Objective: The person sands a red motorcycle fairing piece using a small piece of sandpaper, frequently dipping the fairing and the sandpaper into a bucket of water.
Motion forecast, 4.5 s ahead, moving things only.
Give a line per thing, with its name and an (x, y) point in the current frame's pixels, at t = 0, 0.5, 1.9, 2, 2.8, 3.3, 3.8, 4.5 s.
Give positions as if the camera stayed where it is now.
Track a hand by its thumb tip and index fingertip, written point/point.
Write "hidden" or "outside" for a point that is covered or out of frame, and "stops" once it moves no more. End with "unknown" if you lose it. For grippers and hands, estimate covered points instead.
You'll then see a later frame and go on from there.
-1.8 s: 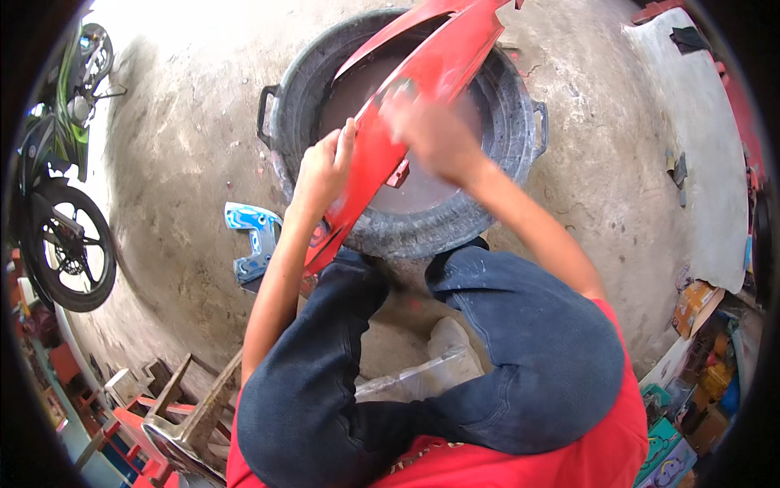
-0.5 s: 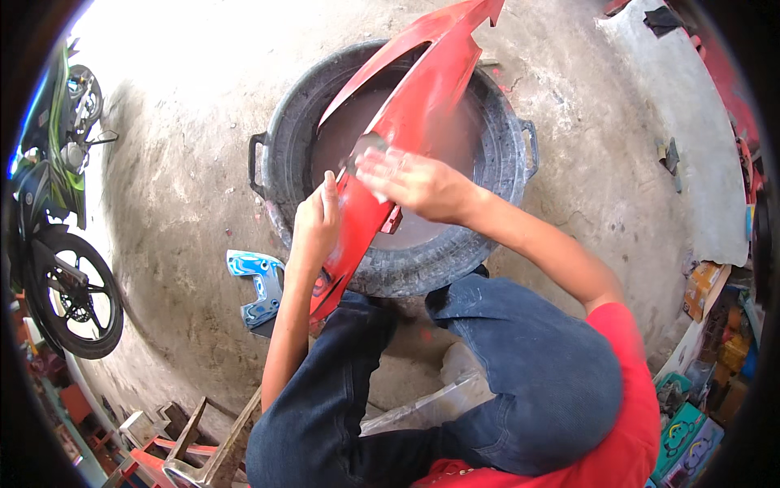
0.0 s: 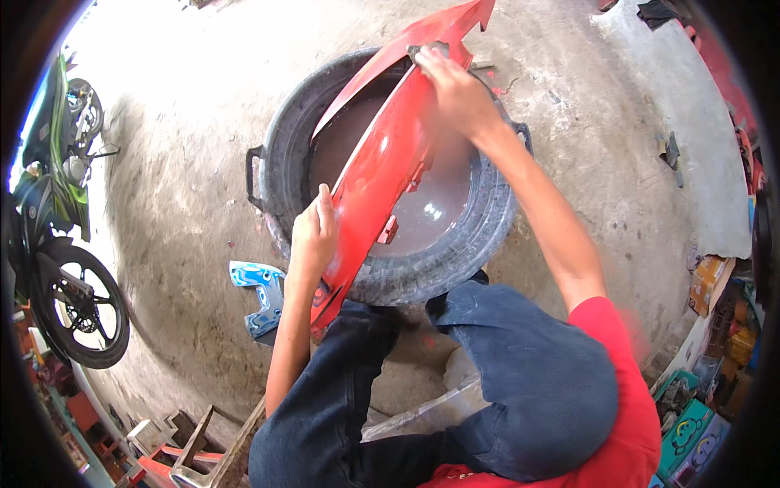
small piece of grey sandpaper: (427, 55) (369, 189) (361, 150) (405, 83) (372, 194) (428, 75) (351, 175) (352, 193)
left hand: (327, 198)/(330, 200) (325, 198)/(328, 200) (290, 200)/(329, 221) (295, 198)/(323, 225) (316, 193)/(325, 222) (321, 192)/(327, 218) (318, 195)/(327, 216) (324, 204)/(326, 204)
right hand: (415, 108)/(406, 74) (405, 184)/(382, 167) (375, 185)/(356, 159) (395, 139)/(387, 112) (404, 211)/(377, 198) (421, 119)/(418, 85) (379, 200)/(354, 180) (379, 215)/(359, 195)

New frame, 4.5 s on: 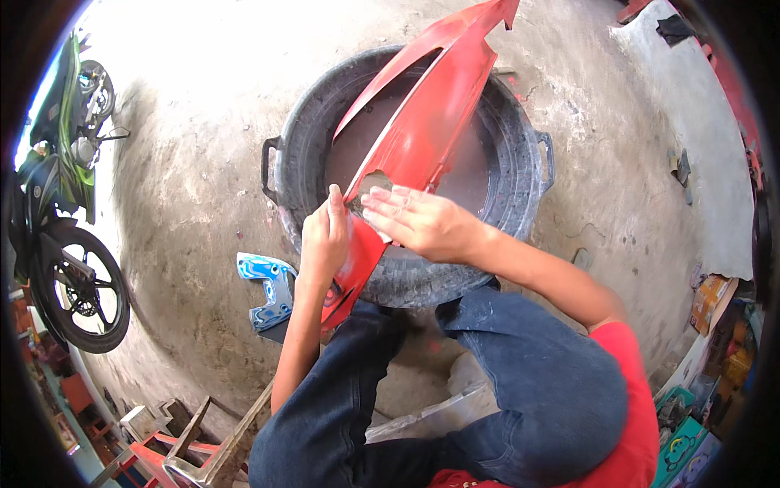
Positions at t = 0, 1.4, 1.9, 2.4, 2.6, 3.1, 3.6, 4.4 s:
small piece of grey sandpaper: (370, 192) (417, 146) (454, 64) (370, 183) (452, 71) (380, 193) (464, 108) (397, 195)
left hand: (341, 201)/(342, 201) (337, 207)/(335, 183) (336, 197)/(339, 209) (338, 202)/(335, 206) (337, 211)/(333, 192) (335, 211)/(330, 185) (333, 215)/(331, 185) (333, 196)/(336, 214)
right hand: (397, 216)/(378, 194) (434, 178)/(419, 151) (443, 106)/(434, 79) (400, 189)/(382, 169) (427, 133)/(422, 105) (409, 208)/(387, 193) (457, 153)/(448, 123) (421, 215)/(400, 188)

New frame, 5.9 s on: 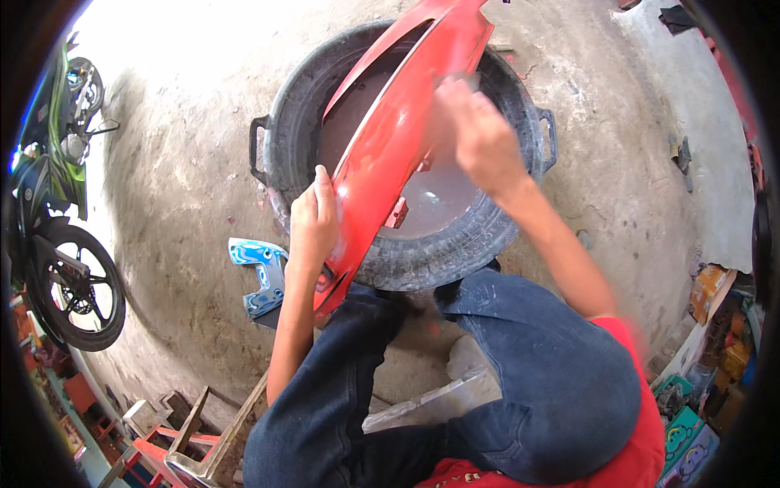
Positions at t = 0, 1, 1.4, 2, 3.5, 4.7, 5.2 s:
small piece of grey sandpaper: (457, 84) (409, 78) (428, 60) (436, 93) (477, 166) (394, 96) (400, 86)
left hand: (326, 179)/(330, 190) (327, 183)/(328, 178) (326, 194)/(322, 169) (324, 188)/(324, 182) (321, 185)/(328, 196) (324, 192)/(321, 168) (326, 200)/(319, 170)
right hand: (449, 131)/(441, 101) (408, 132)/(395, 99) (413, 118)/(405, 83) (437, 143)/(424, 112) (474, 186)/(463, 164) (415, 145)/(385, 123) (409, 135)/(395, 114)

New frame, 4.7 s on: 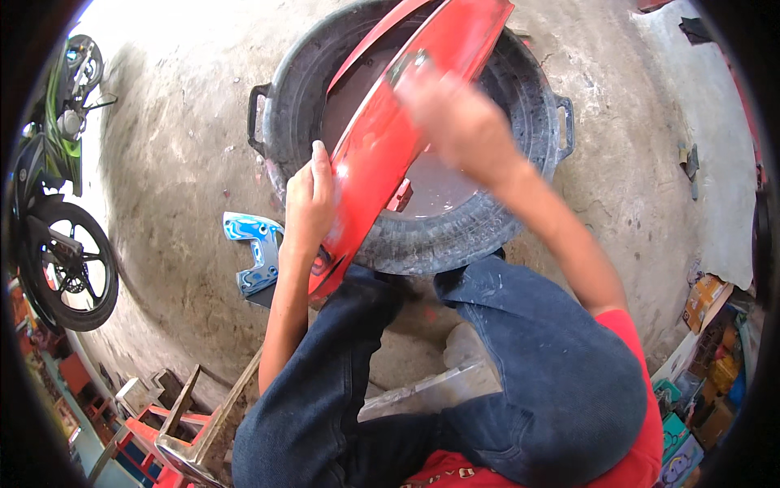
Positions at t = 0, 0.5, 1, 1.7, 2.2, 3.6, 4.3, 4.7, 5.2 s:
small piece of grey sandpaper: (408, 68) (415, 59) (378, 111) (361, 140) (436, 21) (409, 68) (429, 51) (400, 70) (389, 118)
left hand: (326, 166)/(324, 141) (327, 175)/(322, 143) (327, 169)/(325, 152) (328, 157)/(332, 172) (325, 152)/(330, 181) stops
right hand: (428, 121)/(397, 95) (422, 111)/(408, 88) (413, 123)/(389, 95) (407, 141)/(387, 114) (458, 76)/(446, 38) (455, 97)/(428, 84) (452, 78)/(445, 39) (428, 91)/(416, 63) (410, 128)/(390, 97)

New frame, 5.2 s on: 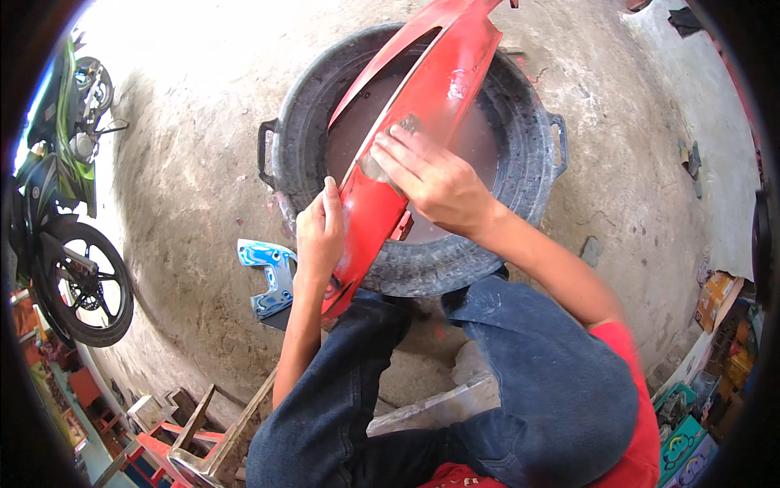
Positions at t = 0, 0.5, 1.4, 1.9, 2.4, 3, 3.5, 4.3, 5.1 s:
small piece of grey sandpaper: (388, 150) (409, 97) (421, 78) (470, 45) (430, 74) (423, 70) (469, 48) (472, 40) (423, 66)
right hand: (407, 158)/(387, 130) (427, 122)/(397, 97) (415, 114)/(408, 87) (483, 51)/(480, 39) (427, 111)/(413, 81) (428, 107)/(406, 83) (445, 99)/(426, 67) (459, 76)/(446, 46) (433, 101)/(411, 80)

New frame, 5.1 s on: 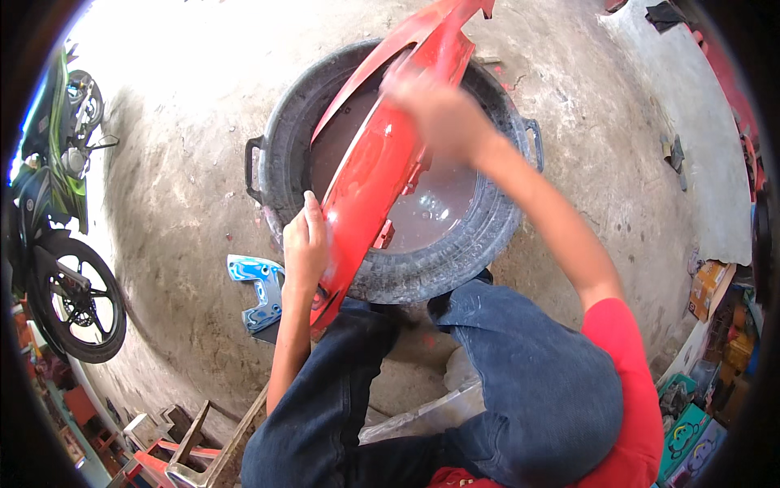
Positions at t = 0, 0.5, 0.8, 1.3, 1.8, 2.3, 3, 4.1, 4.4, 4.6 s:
small piece of grey sandpaper: (400, 81) (405, 87) (349, 219) (387, 138) (460, 88) (409, 173) (446, 64) (392, 101) (344, 180) (423, 70)
right hand: (410, 113)/(390, 94) (412, 126)/(390, 99) (375, 216)/(349, 197) (398, 171)/(376, 145) (447, 137)/(436, 107) (429, 177)/(414, 146) (435, 104)/(424, 74) (398, 141)/(384, 118) (374, 193)/(348, 184) (424, 113)/(399, 86)

